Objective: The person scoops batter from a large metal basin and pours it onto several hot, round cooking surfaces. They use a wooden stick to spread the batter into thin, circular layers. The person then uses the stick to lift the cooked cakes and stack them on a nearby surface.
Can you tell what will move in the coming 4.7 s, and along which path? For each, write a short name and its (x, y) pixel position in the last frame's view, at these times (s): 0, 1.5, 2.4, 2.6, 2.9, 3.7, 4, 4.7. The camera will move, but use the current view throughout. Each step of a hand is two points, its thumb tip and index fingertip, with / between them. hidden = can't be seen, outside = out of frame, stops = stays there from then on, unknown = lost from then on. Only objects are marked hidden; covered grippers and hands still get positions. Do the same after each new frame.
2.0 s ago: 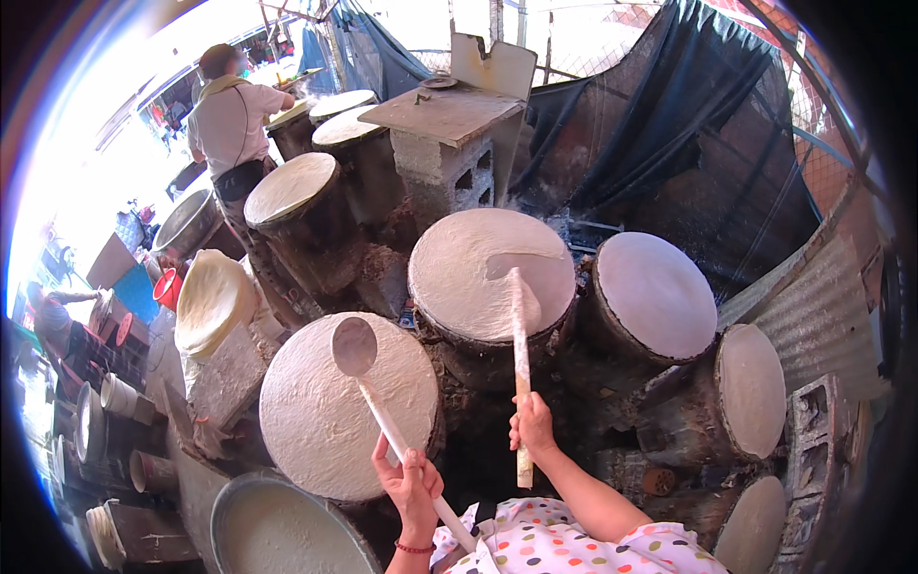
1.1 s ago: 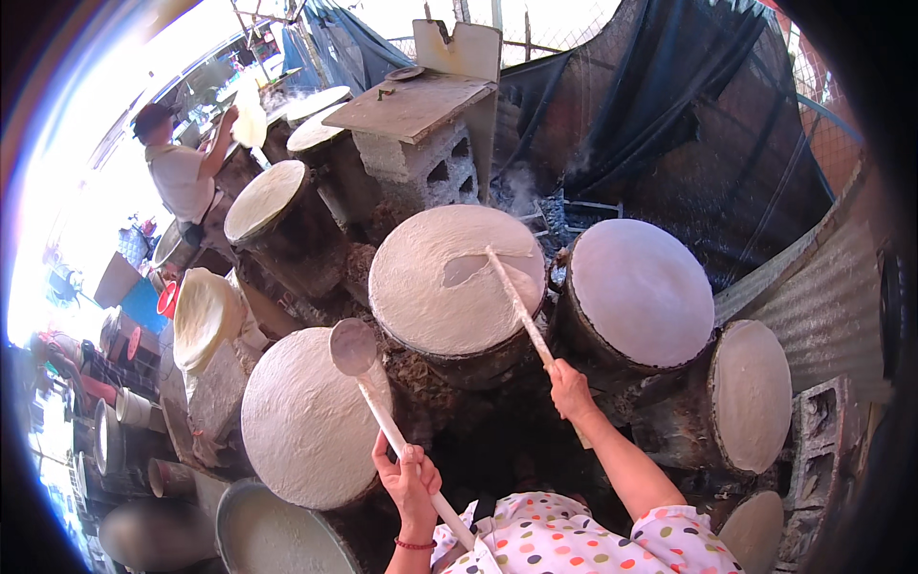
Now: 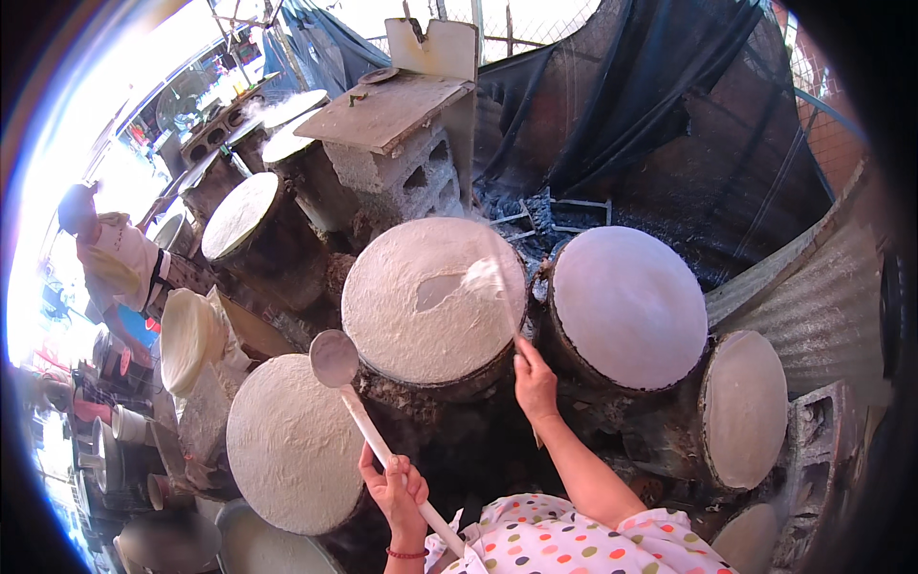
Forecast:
metal ladle with white handle: (376, 439) (426, 365) (427, 388) (448, 391) (488, 385) (612, 387) (667, 441) (717, 537)
flat wooden spreading stick: (516, 337) (517, 358) (455, 409) (517, 419) (694, 409) hidden hidden hidden
thin round cooked cake: (744, 409) (744, 409) (744, 409) (744, 409) (744, 409) (817, 435) (792, 544) outside
left hand: (391, 458)/(372, 440) (436, 363)/(412, 348) (413, 391)/(418, 407) (427, 395)/(432, 414) (471, 392)/(468, 410) (593, 393)/(592, 409) (649, 448)/(638, 461) (704, 537)/(701, 548)
right hand: (516, 359)/(519, 343) (518, 388)/(512, 368) (470, 436)/(475, 412) (519, 457)/(523, 441) (687, 452)/(699, 441) (829, 489)/(827, 499) unknown

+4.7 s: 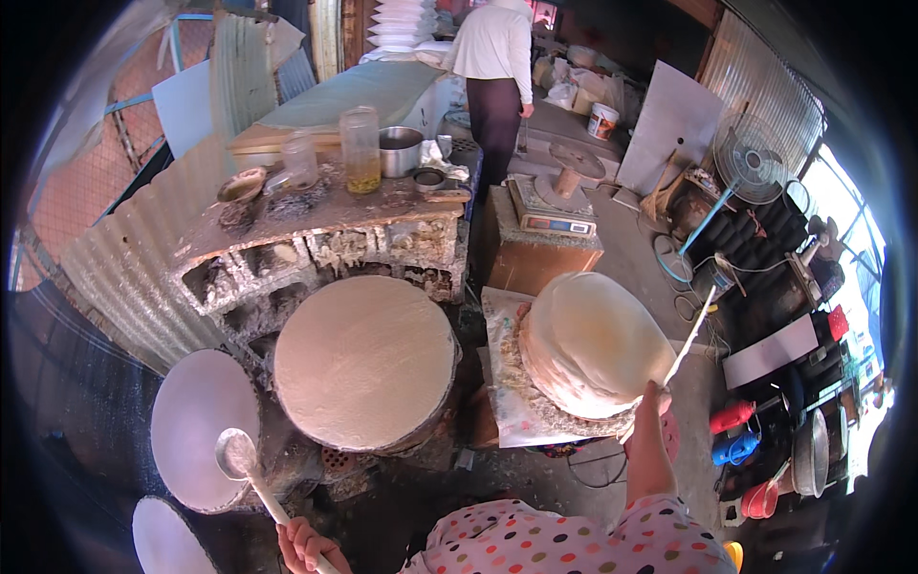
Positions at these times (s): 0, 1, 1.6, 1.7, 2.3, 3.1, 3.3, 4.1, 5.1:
metal ladle with white handle: (273, 505) (308, 507) outside outside outside hidden hidden hidden (194, 558)
flat wooden spreading stick: (680, 356) (484, 336) outside outside outside outside hidden outside (210, 520)
thin round cooked cake: (600, 339) (571, 336) stops
left hand: (276, 528)/(285, 532) (301, 514)/(314, 522) outside outside outside unknown
right hand: (657, 376)/(658, 385) (513, 398)/(513, 398) outside outside outside outside outside outside (247, 533)/(230, 521)

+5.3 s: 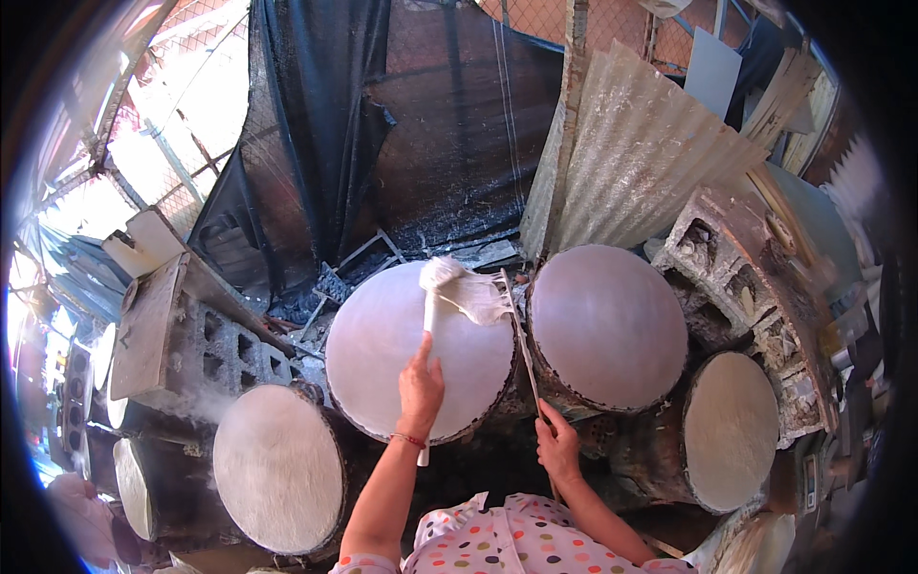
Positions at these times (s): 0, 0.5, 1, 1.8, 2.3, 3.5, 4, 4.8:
metal ladle with white handle: (427, 356) (384, 357) (394, 381) (363, 398) (347, 415) (370, 458) (380, 467) (389, 477)
flat wooden spreading stick: (532, 379) (479, 376) (493, 369) (427, 350) (425, 360) (421, 317) (406, 328) (409, 346)
left hand: (434, 358)/(424, 331) (393, 379)/(375, 352) (399, 401)/(385, 376) (369, 407)/(359, 393) (356, 422)/(347, 412) (383, 462)/(365, 458) (396, 471)/(374, 469) (404, 479)/(381, 476)
right hand: (535, 423)/(538, 402) (479, 410)/(481, 393) (488, 399)/(493, 382) (454, 384)/(450, 365) (464, 379)/(457, 362) (453, 328)/(444, 318) (448, 336)/(436, 328) (457, 354)/(443, 346)

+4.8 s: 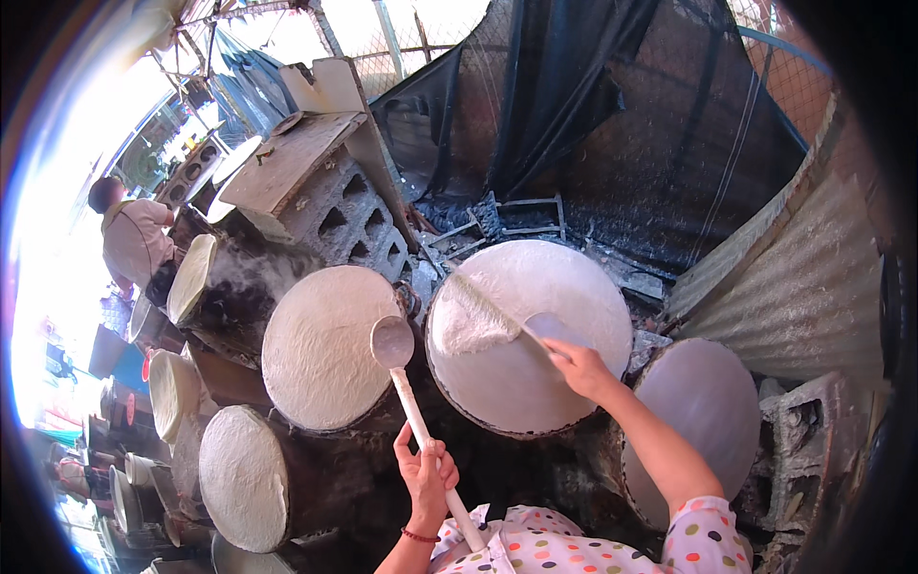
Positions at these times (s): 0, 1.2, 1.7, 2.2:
metal ladle with white handle: (420, 428) (308, 451) (323, 462) (343, 464)
flat wooden spreading stick: (522, 327) (432, 391) (470, 443) (523, 460)
left hand: (432, 439)/(414, 421) (316, 468)/(310, 449) (325, 478)/(323, 456) (346, 481)/(342, 458)
right hand: (557, 364)/(551, 347) (421, 411)/(419, 406) (454, 459)/(449, 452) (513, 484)/(504, 474)

